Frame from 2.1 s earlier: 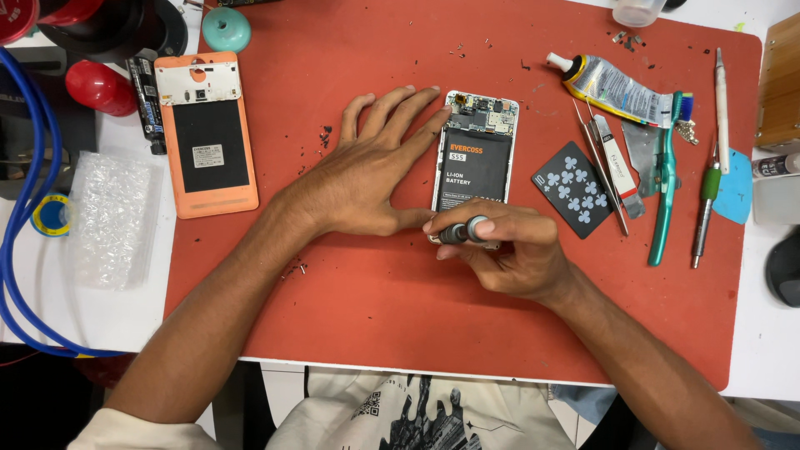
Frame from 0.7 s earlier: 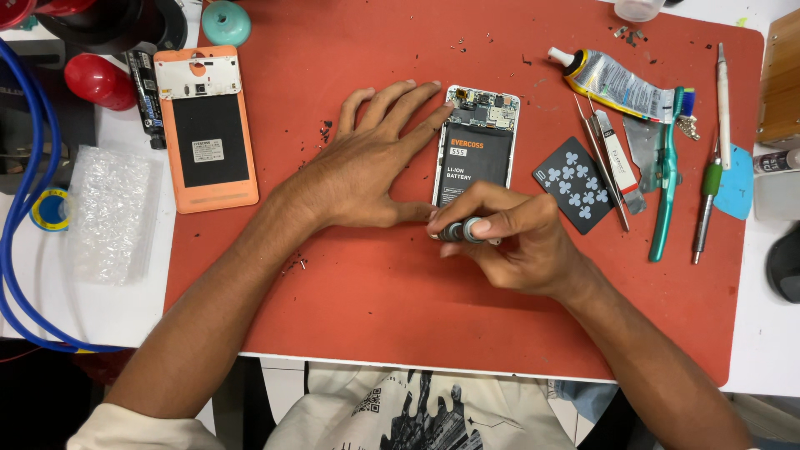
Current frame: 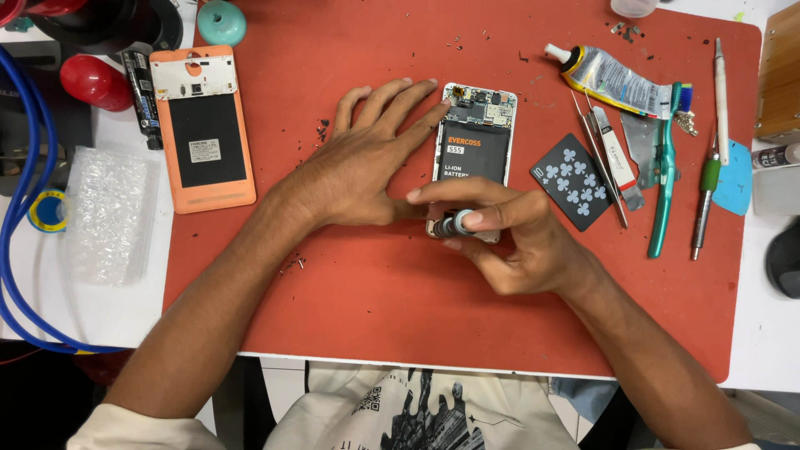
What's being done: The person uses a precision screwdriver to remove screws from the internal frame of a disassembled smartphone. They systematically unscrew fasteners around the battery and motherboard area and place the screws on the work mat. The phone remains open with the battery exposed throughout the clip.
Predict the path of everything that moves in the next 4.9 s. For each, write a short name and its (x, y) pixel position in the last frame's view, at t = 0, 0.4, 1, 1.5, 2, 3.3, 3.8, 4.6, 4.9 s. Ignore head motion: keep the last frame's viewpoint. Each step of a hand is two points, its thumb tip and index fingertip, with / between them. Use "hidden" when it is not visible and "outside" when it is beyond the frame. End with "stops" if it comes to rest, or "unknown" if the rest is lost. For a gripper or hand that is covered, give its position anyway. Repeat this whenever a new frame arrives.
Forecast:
dark grey precision screwdriver: (451, 225) (452, 227) (451, 229) (453, 229) (451, 224) (524, 49) (517, 108) stops
left hand: (431, 216)/(446, 106) (428, 210)/(446, 105) (437, 214)/(447, 104) (433, 215)/(446, 105) (434, 214)/(445, 106) (436, 217)/(447, 107) (451, 139)/(446, 119) (449, 134)/(445, 138) (447, 133)/(435, 143)
right hand: (447, 232)/(459, 216) (439, 253)/(462, 222) (454, 226)/(445, 236) (448, 234)/(451, 230) (445, 235)/(453, 222) (497, 46)/(539, 41) (513, 109)/(539, 95) (510, 111)/(535, 95) (505, 113)/(536, 100)

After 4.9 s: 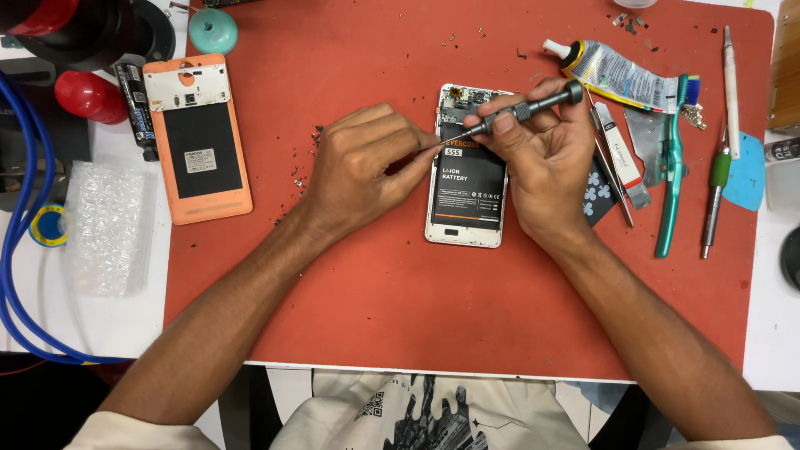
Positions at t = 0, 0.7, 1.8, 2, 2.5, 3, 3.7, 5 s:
dark grey precision screwdriver: (512, 115) (530, 124) (460, 213) (452, 232) (459, 221) stops
left hand: (442, 137)/(429, 148) (455, 159)/(438, 132) (441, 244)/(444, 95) (440, 245)/(438, 96) (442, 246)/(439, 102) stops
right hand: (501, 115)/(533, 101) (498, 127)/(555, 105) (440, 240)/(494, 202) (429, 250)/(465, 231) (447, 236)/(483, 214) (443, 239)/(472, 202) (439, 245)/(481, 214) (460, 229)/(486, 213)

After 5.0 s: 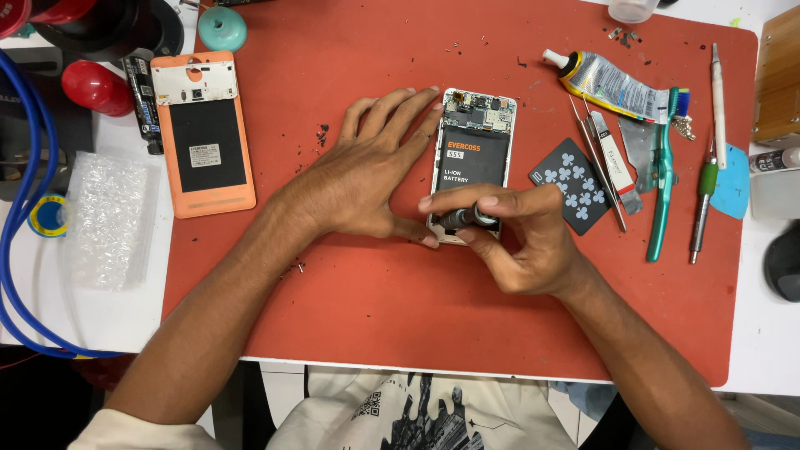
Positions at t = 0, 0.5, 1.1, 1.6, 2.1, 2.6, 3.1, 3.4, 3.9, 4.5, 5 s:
right hand: (462, 227)/(490, 209) (453, 236)/(497, 207) (457, 230)/(492, 207) (458, 230)/(495, 204) (452, 246)/(499, 198) (450, 240)/(487, 210) (452, 231)/(468, 199) (457, 232)/(470, 193) (450, 233)/(470, 215) (448, 237)/(478, 202) (451, 233)/(465, 207)

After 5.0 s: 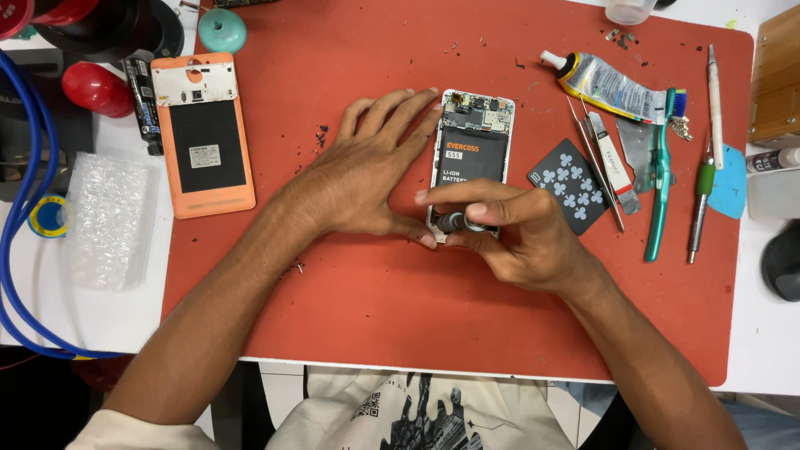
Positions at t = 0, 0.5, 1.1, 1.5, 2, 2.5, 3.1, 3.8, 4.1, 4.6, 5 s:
right hand: (450, 233)/(463, 207) (448, 234)/(474, 199) (457, 218)/(466, 192) (453, 218)/(463, 191) (441, 228)/(456, 201) (439, 233)/(455, 196) (450, 223)/(475, 190) (450, 222)/(444, 208) (445, 227)/(463, 200) (447, 224)/(460, 199) (438, 232)/(463, 208)

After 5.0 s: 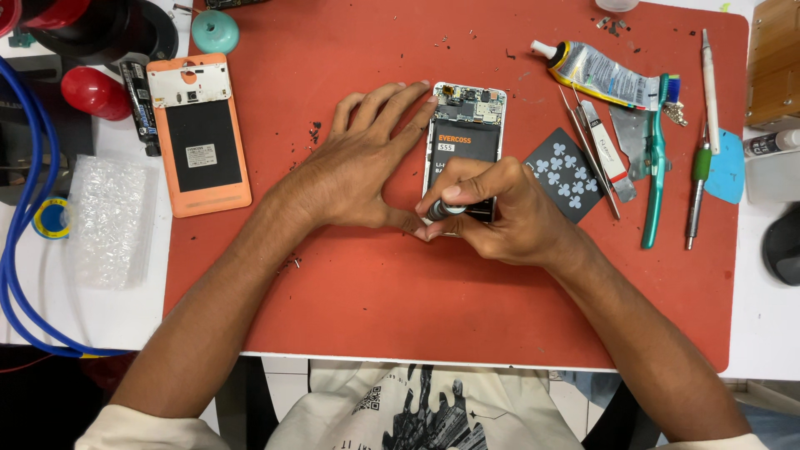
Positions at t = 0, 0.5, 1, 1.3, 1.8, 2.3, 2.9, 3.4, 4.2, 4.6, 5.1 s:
dark grey precision screwdriver: (441, 209) (442, 207) (441, 210) (441, 203) (439, 207) (575, 117) (573, 116) (542, 160) (539, 160) (536, 163) (527, 165)
left hand: (428, 237)/(433, 102) (429, 242)/(434, 102) (425, 233)/(434, 103) (429, 242)/(435, 101) (429, 243)/(434, 104) (424, 253)/(451, 107) (460, 214)/(441, 168) (465, 225)/(442, 173) (456, 249)/(471, 153) (462, 224)/(482, 119) (459, 230)/(477, 85)
right hand: (430, 222)/(451, 195) (449, 205)/(451, 192) (447, 202)/(452, 196) (439, 215)/(444, 185) (435, 213)/(452, 191) (553, 139)/(634, 60) (563, 122)/(595, 49) (508, 178)/(509, 119) (506, 156)/(500, 198) (497, 165)/(525, 194) (494, 167)/(514, 189)

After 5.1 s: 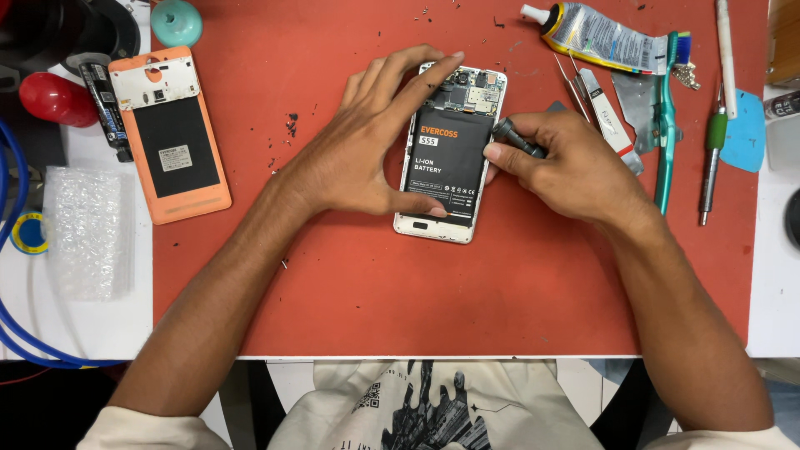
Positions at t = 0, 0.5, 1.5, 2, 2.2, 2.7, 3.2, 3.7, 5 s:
dark grey precision screwdriver: (521, 144) (526, 136) (581, 43) (537, 96) (527, 103) (532, 102) (532, 105) (536, 105) (525, 147)
left hand: (450, 219)/(458, 59) (450, 222)/(446, 69) (446, 212)/(448, 94) (460, 156)/(455, 124) (464, 158)/(457, 140) (455, 151)/(449, 151) (452, 148)/(444, 152) (451, 146)/(443, 150) (455, 200)/(478, 150)
right hand: (486, 147)/(509, 171) (489, 134)/(507, 166) (575, 33)/(598, 34) (543, 85)/(549, 77) (531, 92)/(537, 82) (527, 97)/(546, 81) (521, 100)/(544, 88) (520, 103)/(549, 91) (498, 162)/(563, 125)

